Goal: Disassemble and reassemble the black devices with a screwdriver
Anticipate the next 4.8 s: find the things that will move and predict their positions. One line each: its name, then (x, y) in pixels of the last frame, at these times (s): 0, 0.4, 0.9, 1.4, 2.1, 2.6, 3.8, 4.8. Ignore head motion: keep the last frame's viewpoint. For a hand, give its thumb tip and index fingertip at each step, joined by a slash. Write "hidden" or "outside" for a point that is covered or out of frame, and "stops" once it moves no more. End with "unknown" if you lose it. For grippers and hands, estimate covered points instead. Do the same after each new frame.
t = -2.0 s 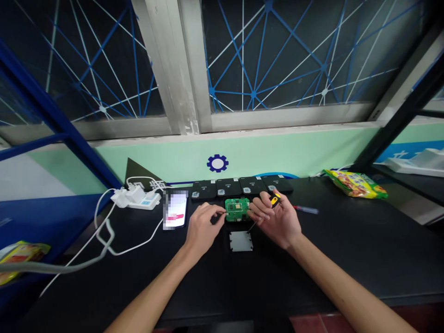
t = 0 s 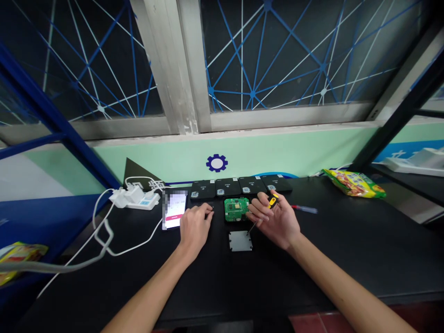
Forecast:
yellow and black screwdriver: (266, 210) (267, 209) (264, 213) (262, 216) (262, 217) (263, 217) (260, 225) (262, 222)
left hand: (210, 213)/(212, 212) (211, 209)/(213, 208) (240, 260)/(239, 229) (237, 266)/(239, 236) stops
right hand: (268, 190)/(274, 206) (268, 189)/(275, 205) (267, 191)/(273, 219) (266, 194)/(270, 225) (265, 199)/(270, 226) (265, 199)/(271, 227) (264, 211)/(260, 214) (264, 199)/(267, 220)

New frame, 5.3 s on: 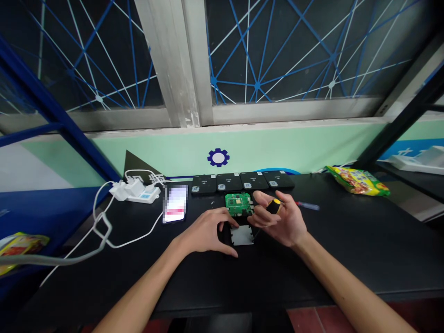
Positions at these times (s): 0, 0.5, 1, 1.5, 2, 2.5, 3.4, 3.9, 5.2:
small screw: hidden hidden hidden hidden hidden hidden hidden (244, 236) (211, 199)
left hand: (239, 259)/(240, 230) (240, 259)/(240, 229) (240, 260)/(241, 230) (241, 259)/(240, 229) (240, 260)/(240, 229) (240, 260)/(241, 229) (243, 260)/(247, 230) (245, 242)/(245, 232) (211, 199)/(209, 204)
right hand: (272, 191)/(269, 209) (264, 191)/(264, 206) (269, 196)/(268, 211) (268, 188)/(266, 206) (265, 190)/(270, 215) (265, 191)/(269, 213) (268, 187)/(267, 205) (278, 189)/(276, 198) (278, 189)/(277, 198)

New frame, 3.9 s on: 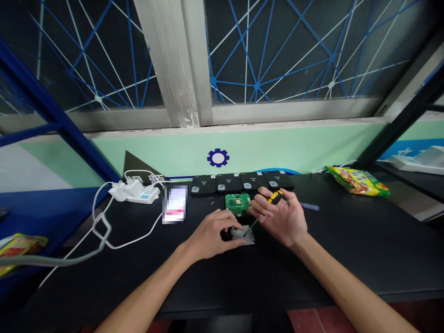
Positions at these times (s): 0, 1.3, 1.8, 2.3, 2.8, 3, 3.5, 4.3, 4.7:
yellow and black screwdriver: (267, 206) (267, 207) (268, 208) (267, 208) (266, 207) (264, 206) (255, 211) (247, 208) (245, 212)
small screw: (244, 237) (211, 199) (212, 204) stops
left hand: (245, 242)/(245, 232) (211, 199)/(209, 205) (207, 207)/(211, 209) (209, 207)/(212, 209) (231, 221)/(229, 216) (239, 254)/(236, 229) (242, 257)/(238, 232) (244, 255)/(241, 232) (245, 254)/(243, 233)
right hand: (278, 189)/(277, 198) (278, 189)/(278, 198) (276, 190)/(277, 199) (275, 190)/(276, 200) (273, 189)/(276, 200) (271, 189)/(276, 204) (261, 194)/(259, 206) (248, 188)/(248, 210) (244, 193)/(243, 213)

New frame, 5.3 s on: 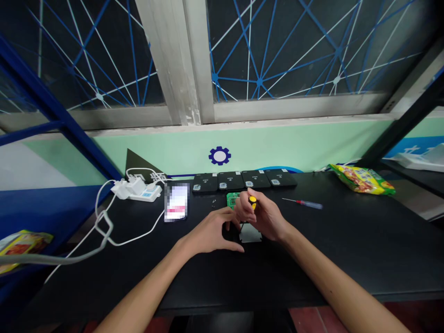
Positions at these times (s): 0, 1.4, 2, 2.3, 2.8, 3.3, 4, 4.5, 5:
left hand: (246, 253)/(245, 229) (247, 253)/(243, 231) (246, 254)/(241, 233) (246, 254)/(242, 233) (246, 254)/(242, 234) (246, 254)/(242, 234) (244, 238)/(243, 232) (242, 234)/(242, 232) (244, 234)/(243, 231)
right hand: (249, 187)/(252, 213) (251, 186)/(247, 206) (251, 190)/(255, 209) (259, 189)/(256, 204) (253, 186)/(254, 211) (253, 190)/(254, 206) (257, 193)/(255, 204) (253, 187)/(251, 197) (261, 188)/(258, 202)

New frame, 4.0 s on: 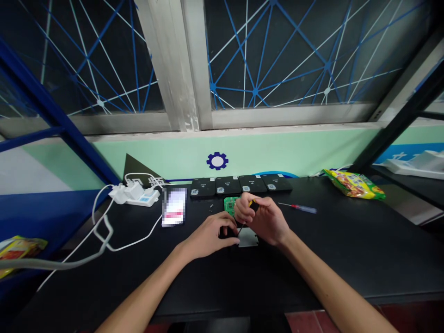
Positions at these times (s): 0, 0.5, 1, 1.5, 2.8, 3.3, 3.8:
small screw: hidden hidden hidden (239, 236) (213, 202) (209, 207) (209, 208)
left hand: (242, 243)/(241, 237) (240, 239)/(240, 237) (242, 238)/(241, 236) (241, 238)/(240, 236) (212, 203)/(212, 206) (205, 209)/(210, 209) (206, 208)/(211, 210)
right hand: (254, 198)/(251, 209) (250, 192)/(248, 202) (257, 193)/(255, 207) (252, 190)/(252, 214) (260, 183)/(262, 204) (258, 183)/(260, 206) (256, 185)/(259, 206)

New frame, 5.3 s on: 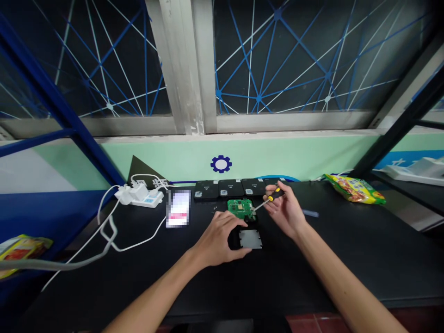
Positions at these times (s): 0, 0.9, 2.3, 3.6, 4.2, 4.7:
yellow and black screwdriver: (270, 198) (290, 218) (303, 221) stops
silver metal plate: (250, 239) (247, 241) (247, 214) (247, 217) stops
left hand: (250, 251)/(249, 229) (248, 251)/(250, 232) (238, 216)/(240, 213) (237, 217)/(239, 211) (244, 233)/(241, 210) (243, 232)/(241, 210)
right hand: (277, 182)/(270, 188) (291, 219)/(288, 217) (255, 212)/(255, 221) (256, 215)/(253, 223) (254, 216)/(249, 223) (254, 216)/(253, 225)

